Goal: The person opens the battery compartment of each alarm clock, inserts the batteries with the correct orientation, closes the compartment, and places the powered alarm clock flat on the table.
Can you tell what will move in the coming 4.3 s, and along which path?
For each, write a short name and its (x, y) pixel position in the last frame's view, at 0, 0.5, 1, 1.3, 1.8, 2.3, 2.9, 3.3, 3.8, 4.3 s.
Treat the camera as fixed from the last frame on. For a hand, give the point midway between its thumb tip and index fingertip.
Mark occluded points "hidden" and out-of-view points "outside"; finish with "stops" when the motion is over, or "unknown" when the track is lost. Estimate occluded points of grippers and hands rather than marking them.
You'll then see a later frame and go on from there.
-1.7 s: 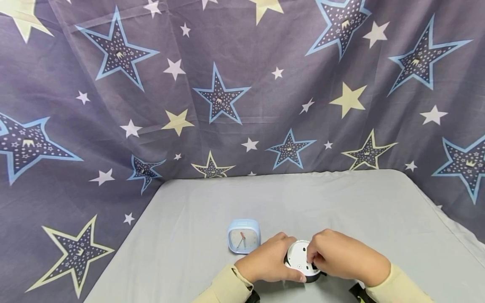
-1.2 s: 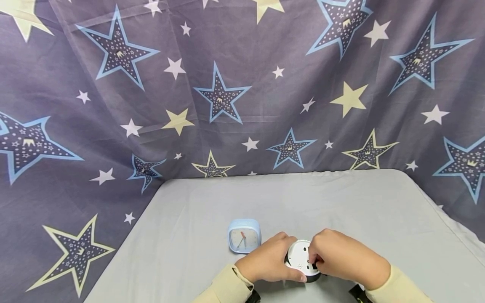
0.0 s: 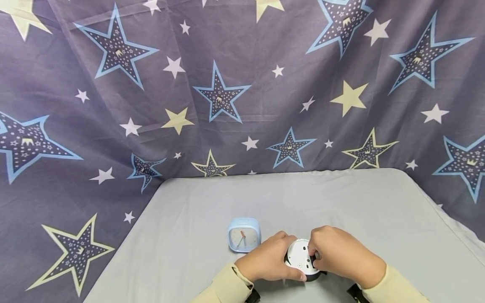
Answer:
right hand: (312, 260) (308, 261) (309, 260) (308, 259) (308, 257) (308, 250) (319, 231) (322, 232) (322, 238) (322, 238)

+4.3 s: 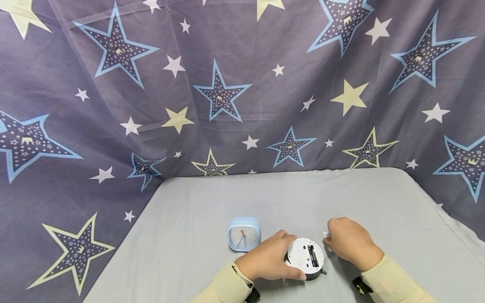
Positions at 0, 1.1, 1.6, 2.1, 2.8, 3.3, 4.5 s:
white battery cover: (327, 238) (323, 237) (322, 235) (325, 234) (323, 236) (321, 237) (319, 248)

